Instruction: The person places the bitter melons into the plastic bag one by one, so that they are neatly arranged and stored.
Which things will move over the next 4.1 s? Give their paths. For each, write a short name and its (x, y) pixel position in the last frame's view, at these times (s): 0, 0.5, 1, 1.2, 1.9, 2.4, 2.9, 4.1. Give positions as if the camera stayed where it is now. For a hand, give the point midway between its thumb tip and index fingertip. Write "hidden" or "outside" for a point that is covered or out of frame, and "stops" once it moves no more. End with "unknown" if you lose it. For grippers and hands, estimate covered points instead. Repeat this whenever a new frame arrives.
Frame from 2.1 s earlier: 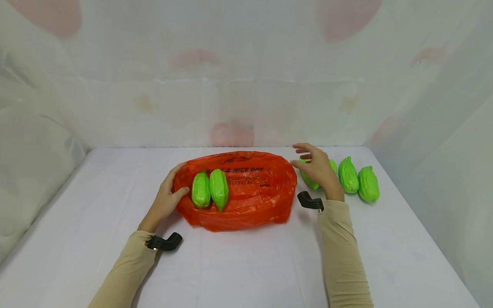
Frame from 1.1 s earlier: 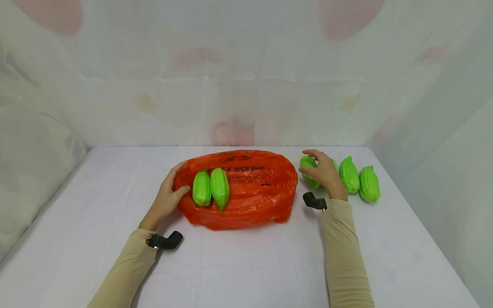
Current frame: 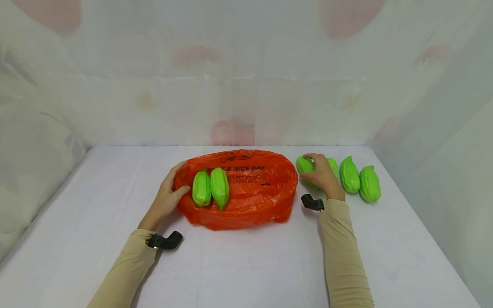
green bitter melon: (307, 171) (306, 170) (306, 168) (306, 167) (307, 162) (306, 158) (306, 154) (292, 151)
right hand: (298, 165) (295, 166) (297, 163) (297, 161) (298, 158) (298, 153) (298, 149) (281, 145)

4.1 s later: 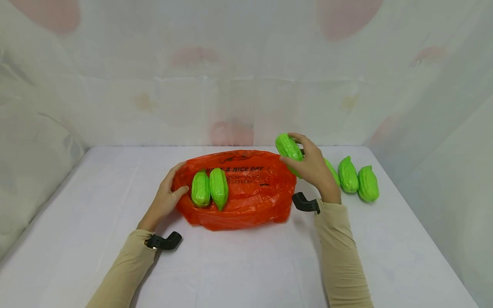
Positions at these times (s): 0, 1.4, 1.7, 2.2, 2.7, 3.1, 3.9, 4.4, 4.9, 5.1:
green bitter melon: (290, 151) (260, 162) (256, 165) (249, 174) (245, 179) (242, 183) (236, 185) stops
right hand: (280, 146) (250, 158) (246, 161) (239, 166) (236, 171) (234, 174) (231, 180) (233, 179) (241, 169) (245, 167)

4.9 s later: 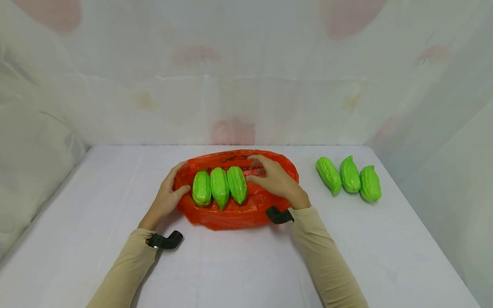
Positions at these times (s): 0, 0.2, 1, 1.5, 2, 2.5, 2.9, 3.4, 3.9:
right hand: (242, 169) (246, 166) (264, 156) (281, 149) (294, 150) (302, 154) (309, 158) (316, 162) (318, 166)

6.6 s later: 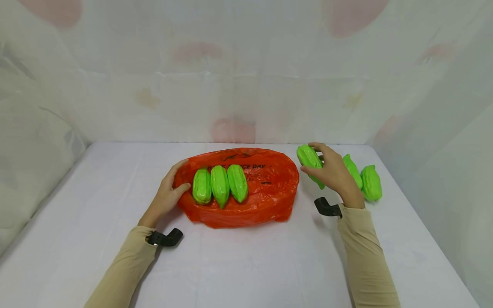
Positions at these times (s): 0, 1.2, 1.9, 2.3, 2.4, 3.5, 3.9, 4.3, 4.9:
green bitter melon: (310, 164) (291, 164) (273, 168) (266, 171) (265, 171) (255, 180) stops
right hand: (301, 156) (281, 155) (264, 159) (257, 162) (255, 162) (245, 171) (245, 171) (247, 174) (247, 176)

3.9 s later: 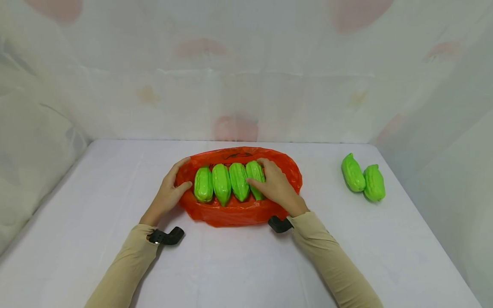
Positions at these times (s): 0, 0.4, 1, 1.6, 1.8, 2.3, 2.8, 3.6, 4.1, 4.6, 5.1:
right hand: (247, 170) (249, 173) (249, 175) (263, 175) (270, 172) (281, 165) (292, 160) (312, 156) (326, 157) (336, 160) (342, 163)

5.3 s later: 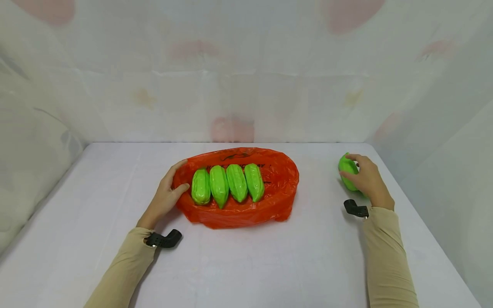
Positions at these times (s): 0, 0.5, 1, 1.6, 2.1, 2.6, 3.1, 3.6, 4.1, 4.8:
green bitter melon: (349, 173) (345, 173) (343, 172) (339, 171) (333, 167) (326, 165) (320, 163) (315, 161) (311, 159) (295, 159)
right hand: (340, 165) (338, 166) (336, 169) (331, 169) (324, 166) (317, 165) (310, 162) (305, 160) (301, 158) (283, 159)

